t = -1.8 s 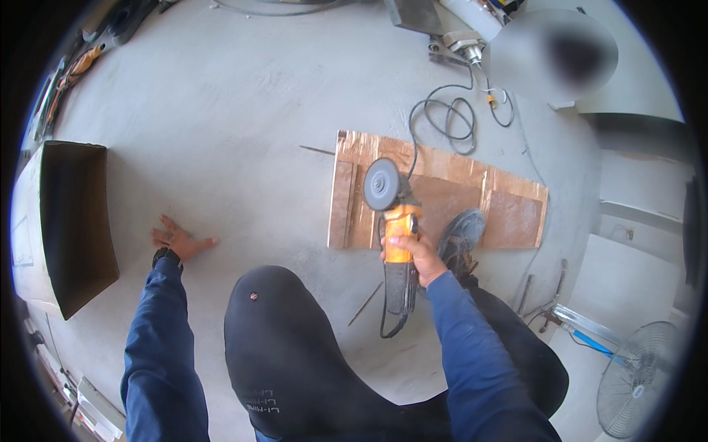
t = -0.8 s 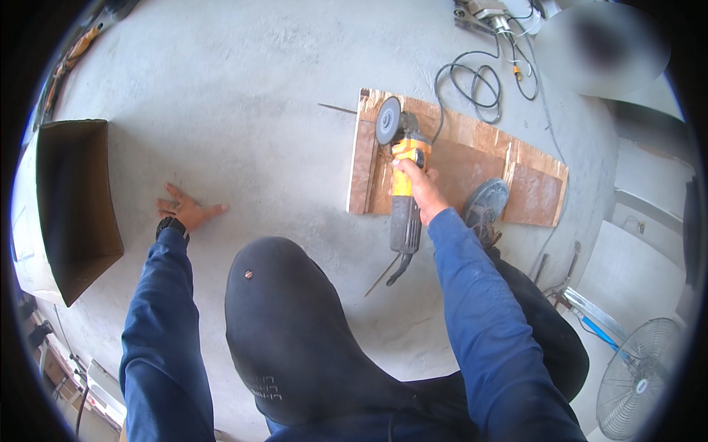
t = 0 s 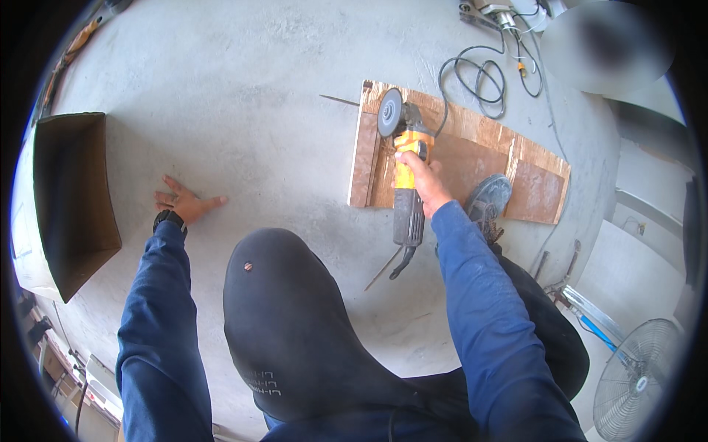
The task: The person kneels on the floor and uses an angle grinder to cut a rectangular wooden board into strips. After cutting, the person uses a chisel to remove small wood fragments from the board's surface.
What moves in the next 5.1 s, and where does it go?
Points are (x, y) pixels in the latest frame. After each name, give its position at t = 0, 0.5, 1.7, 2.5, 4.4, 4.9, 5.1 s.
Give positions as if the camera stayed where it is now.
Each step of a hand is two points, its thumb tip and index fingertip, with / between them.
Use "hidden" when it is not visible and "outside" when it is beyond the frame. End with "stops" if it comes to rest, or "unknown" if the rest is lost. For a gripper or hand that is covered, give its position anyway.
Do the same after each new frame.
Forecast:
orange angle grinder: (408, 166) (407, 166) (404, 168) (401, 172) (396, 193) stops
right hand: (398, 153)/(400, 160) (396, 153)/(397, 160) (393, 159)/(396, 163) (390, 165)/(393, 168) (383, 191)/(388, 186) stops

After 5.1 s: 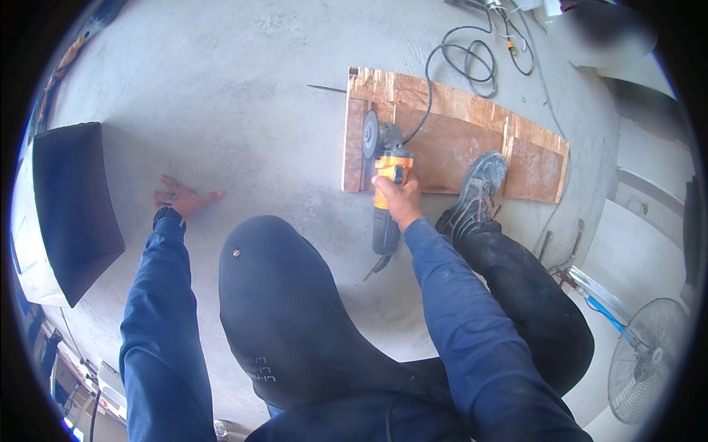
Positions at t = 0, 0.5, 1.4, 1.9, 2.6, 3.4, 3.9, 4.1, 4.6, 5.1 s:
orange angle grinder: (389, 180) (389, 185) (386, 196) (393, 199) (389, 207) (387, 207) (386, 211) (386, 211) (385, 217) (384, 222)
right hand: (376, 178)/(384, 169) (376, 183)/(379, 176) (373, 195)/(381, 184) (382, 200)/(388, 190) (377, 205)/(383, 196) (374, 205)/(380, 194) (372, 209)/(380, 198) (372, 211)/(380, 200) (372, 216)/(380, 206) (371, 223)/(380, 211)

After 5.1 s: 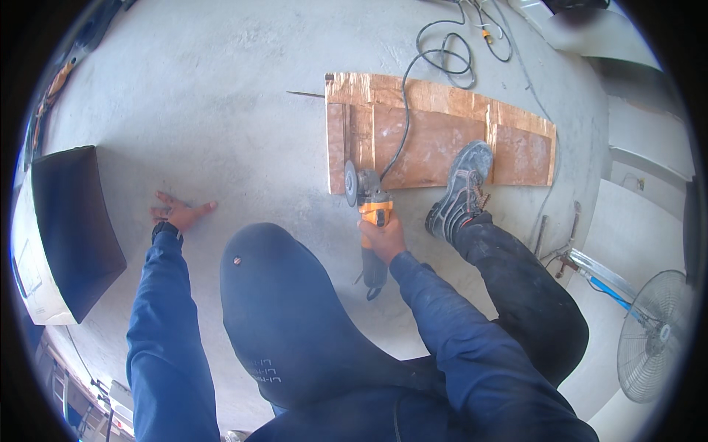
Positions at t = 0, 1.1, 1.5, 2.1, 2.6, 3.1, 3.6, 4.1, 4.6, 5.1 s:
orange angle grinder: (375, 221) (375, 220) (375, 210) (374, 195) (376, 178) (375, 162) (375, 142) (405, 119) (405, 32) (358, 7)
right hand: (361, 222)/(370, 210) (362, 221)/(370, 211) (362, 210)/(370, 199) (362, 196)/(369, 187) (362, 179)/(367, 170) (361, 162)/(365, 158) (361, 143)/(367, 142) (420, 107)/(392, 118) (402, 50)/(389, 60) (348, 21)/(357, 20)

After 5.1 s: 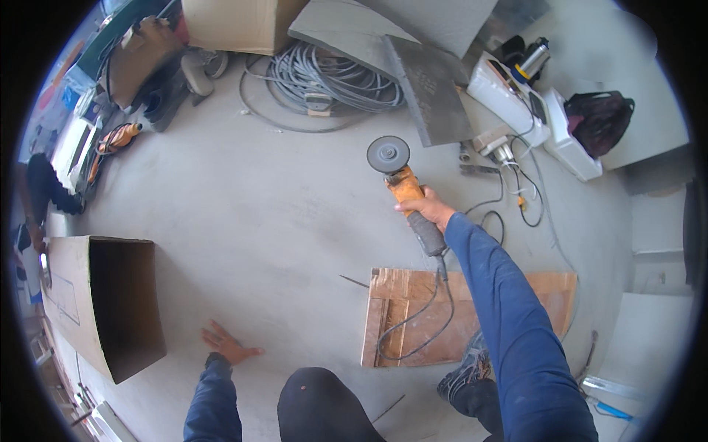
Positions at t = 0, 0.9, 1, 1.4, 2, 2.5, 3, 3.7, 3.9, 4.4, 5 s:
orange angle grinder: (408, 194) (410, 180) (410, 180) (410, 180) (410, 180) (410, 180) (410, 180) hidden hidden hidden hidden
plywood board: (465, 316) (465, 316) (465, 316) (472, 325) (483, 356) (469, 395) hidden hidden hidden hidden hidden
left hand: (261, 352)/(208, 322) (261, 350)/(209, 320) (261, 349)/(209, 318) (256, 342)/(209, 309) (259, 343)/(228, 317) (406, 430)/(392, 408) unknown
right hand: (398, 206)/(407, 196) (383, 264)/(393, 236) (375, 276)/(392, 249) (361, 308)/(375, 290) (368, 380)/(379, 359) outside/(416, 431) unknown

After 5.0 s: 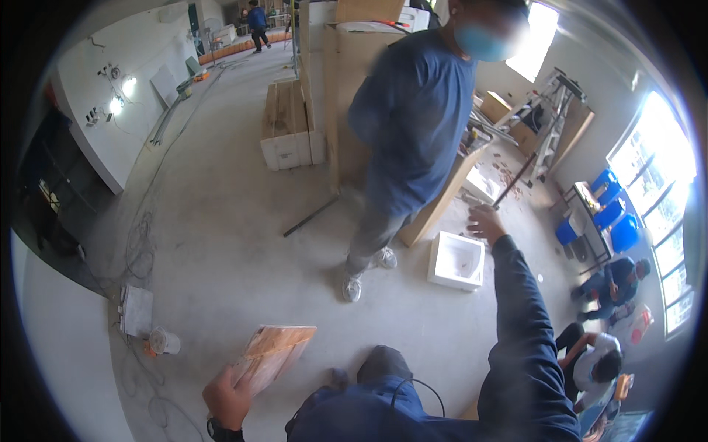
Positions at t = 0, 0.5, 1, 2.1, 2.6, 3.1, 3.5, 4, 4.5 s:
plywood board: (271, 356) (256, 310) (230, 263) (214, 231) (202, 228) stops
chisel with black and yellow handle: hidden (484, 155) (501, 179) (225, 229) (203, 232) stops
left hand: (249, 376)/(236, 373) (234, 338)/(218, 341) (211, 274)/(202, 276) (183, 229)/(188, 223) (178, 230)/(189, 224) stops
right hand: (471, 210)/(470, 210) (485, 159)/(490, 157) (502, 186)/(506, 175) (235, 231)/(237, 229) (208, 232)/(210, 236) (204, 230)/(205, 233) stops

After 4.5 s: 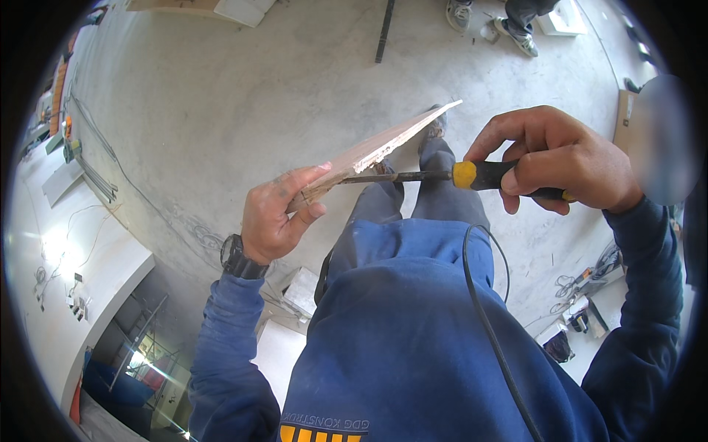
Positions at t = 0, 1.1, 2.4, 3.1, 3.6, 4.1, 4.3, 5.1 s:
plywood board: (368, 154) (366, 153) (368, 148) (378, 174) (341, 118) (331, 115) (326, 115) (309, 123)
chisel with black and yellow handle: (456, 175) (446, 177) (432, 157) (434, 216) (440, 161) (298, 97) (288, 93) (324, 156)
left hand: (329, 207)/(325, 166) (326, 202)/(317, 166) (321, 190)/(312, 160) (357, 223)/(360, 191) (280, 137)/(282, 126) (246, 112)/(260, 118) (242, 112)/(255, 119) (222, 115)/(237, 114)
right hand: (525, 182)/(482, 164) (521, 191)/(480, 172) (497, 165)/(452, 137) (491, 207)/(475, 194) (461, 189)/(460, 168) (273, 129)/(287, 119) (270, 125)/(277, 119) (326, 161)/(332, 170)

